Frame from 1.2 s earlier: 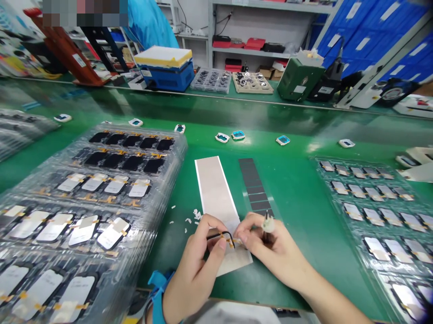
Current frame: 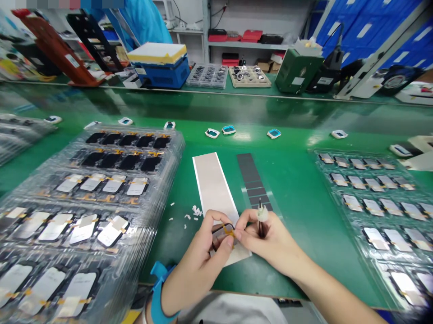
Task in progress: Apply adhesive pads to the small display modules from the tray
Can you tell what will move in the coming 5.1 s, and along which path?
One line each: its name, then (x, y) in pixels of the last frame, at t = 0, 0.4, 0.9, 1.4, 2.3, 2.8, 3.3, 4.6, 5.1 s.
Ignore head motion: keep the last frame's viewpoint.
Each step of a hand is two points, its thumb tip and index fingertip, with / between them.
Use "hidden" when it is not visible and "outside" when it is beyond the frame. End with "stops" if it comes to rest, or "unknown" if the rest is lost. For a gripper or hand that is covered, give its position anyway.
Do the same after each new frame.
black tweezers with taped handle: (262, 220) (262, 219) (296, 241) (287, 235) (254, 209) (280, 211) (286, 250) (280, 248) (279, 214)
white sheet of beige adhesive pads: (216, 201) (216, 201) (216, 201) (216, 201) (220, 203) (228, 201) (235, 204) stops
small display module with orange flex cable: (222, 234) (223, 234) (237, 281) hidden hidden hidden (219, 235) (216, 233) (219, 237)
left hand: (232, 233)/(230, 231) (232, 232)/(228, 230) (233, 275)/(241, 275) (234, 286)/(241, 290) (238, 270)/(241, 270) (237, 266)/(247, 261) (217, 225)/(220, 229) (215, 223)/(218, 229) (233, 232)/(220, 231)
right hand: (231, 235)/(240, 239) (233, 225)/(241, 234) (268, 238)/(267, 243) (262, 234)/(262, 237) (230, 210)/(236, 214) (257, 211)/(263, 211) (257, 235)/(266, 240) (253, 234)/(263, 241) unknown

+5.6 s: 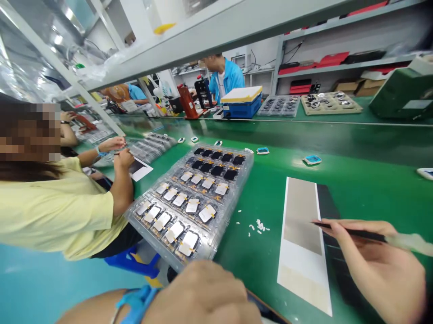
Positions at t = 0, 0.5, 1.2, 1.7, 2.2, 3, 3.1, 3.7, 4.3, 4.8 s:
black tweezers with taped handle: (375, 237) (381, 245) (391, 247) (388, 246) (350, 272) (329, 299) (326, 298) (330, 264) (293, 220) (331, 239)
small display module with orange flex cable: (218, 203) (177, 172) (183, 174) stops
small display module with orange flex cable: (198, 164) (198, 164) (198, 164) (200, 157) (293, 270) (282, 251) (281, 250) (289, 261) (297, 270) (278, 245)
left hand: (247, 299)/(252, 321) (183, 165)/(179, 167) (200, 161)/(193, 162) (202, 151)/(199, 159) (304, 268)/(313, 285) (287, 250)/(296, 252) (287, 251)/(295, 252) (295, 257)/(303, 266) (302, 270)/(310, 273) (278, 240)/(277, 241)
right hand: (329, 223)/(327, 229) (334, 226)/(330, 240) (333, 230)/(326, 230) (335, 230)/(324, 231) (339, 259)/(319, 249) (306, 259)/(295, 243) (305, 260)/(294, 243) (304, 240)/(302, 246) (279, 223)/(274, 225) (287, 237)/(288, 250)

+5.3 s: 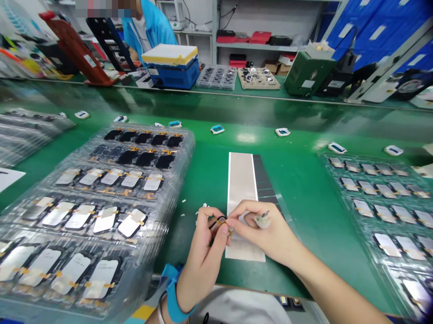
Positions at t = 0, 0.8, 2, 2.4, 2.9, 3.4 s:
black tweezers with taped handle: (262, 219) (315, 248) (334, 263) (322, 267) (323, 271) (324, 271)
small display module with orange flex cable: (220, 226) (259, 275) (253, 239) stops
left hand: (222, 222)/(221, 222) (247, 276)/(258, 281) (250, 233)/(247, 235) (244, 232)/(244, 234) (243, 233)/(244, 238) (244, 234)/(243, 239)
right hand: (227, 221)/(228, 227) (286, 246)/(284, 248) (305, 250)/(313, 253) (291, 251)/(299, 257) (289, 252)/(298, 260) (288, 253)/(298, 260)

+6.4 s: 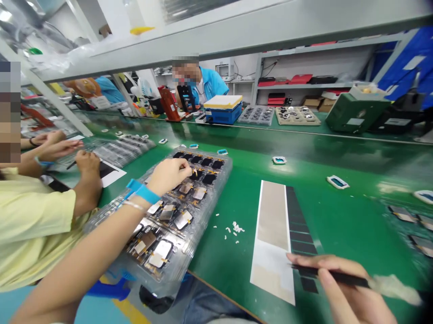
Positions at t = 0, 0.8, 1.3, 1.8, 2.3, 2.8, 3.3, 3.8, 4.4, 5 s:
black tweezers with taped handle: (355, 282) (298, 289) (285, 285) (286, 246) (260, 225) (265, 228) (283, 235) (286, 234) (284, 241) (284, 248)
small display module with orange flex cable: (189, 173) (257, 245) (254, 248) (263, 272) (269, 276) (271, 280) (250, 245) (251, 240) stops
left hand: (192, 168)/(189, 174) (262, 252)/(265, 255) (260, 252)/(266, 254) (269, 272)/(275, 281) (270, 277)/(277, 282) (271, 281)/(276, 286) (249, 248)/(251, 251) (249, 240)/(248, 244) stops
right hand: (323, 267)/(315, 263) (274, 253)/(268, 249) (272, 252)/(262, 243) (264, 234)/(263, 239) (251, 224)/(246, 224) (252, 224)/(249, 221) (249, 237)/(258, 242) (256, 235)/(260, 249) (253, 237)/(255, 247) (254, 239)/(252, 245)

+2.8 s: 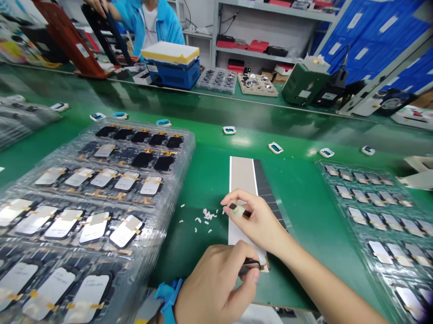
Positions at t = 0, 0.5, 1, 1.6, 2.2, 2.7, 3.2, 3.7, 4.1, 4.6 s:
black tweezers with taped handle: (239, 211) (260, 216) (265, 217) (261, 222) (261, 230) (254, 226) (304, 256) (303, 257) (305, 255) (309, 251)
small display module with orange flex cable: (250, 265) (226, 240) (226, 235) (224, 238) (223, 235) (222, 234) (255, 298) hidden hidden hidden
left hand: (251, 266)/(256, 271) (225, 239)/(227, 241) (224, 231)/(222, 233) (222, 233)/(221, 231) (225, 232)/(222, 232) (225, 228)/(223, 231) (246, 293)/(258, 294) (244, 297)/(254, 303) (247, 295)/(255, 299) (252, 291)/(262, 294)
right hand: (225, 210)/(221, 207) (225, 231)/(234, 230) (234, 230)/(237, 239) (229, 228)/(231, 235) (230, 229)/(228, 235) (233, 224)/(233, 232) (284, 250)/(280, 262) (278, 254)/(275, 257) (282, 252)/(278, 253) (292, 248)/(290, 247)

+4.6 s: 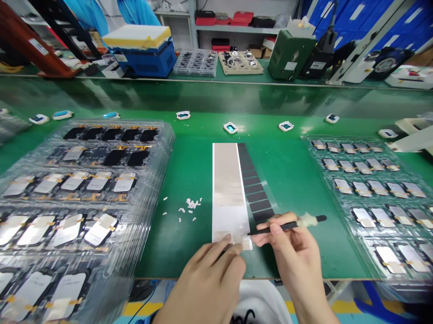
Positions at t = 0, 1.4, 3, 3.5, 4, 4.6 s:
black tweezers with taped handle: (286, 226) (285, 237) hidden hidden (274, 239) (244, 227)
small display module with orange flex cable: hidden (222, 230) (104, 156) hidden hidden (85, 153)
small display module with orange flex cable: (115, 157) (115, 157) (115, 157) (122, 156) (98, 153) (220, 220)
left hand: (233, 269)/(244, 270) (219, 220)/(221, 227) (97, 142)/(95, 138) (127, 149)/(122, 143) (95, 135)/(102, 149) (212, 212)/(218, 221)
right hand: (270, 225)/(269, 225) (260, 228)/(265, 231) unknown

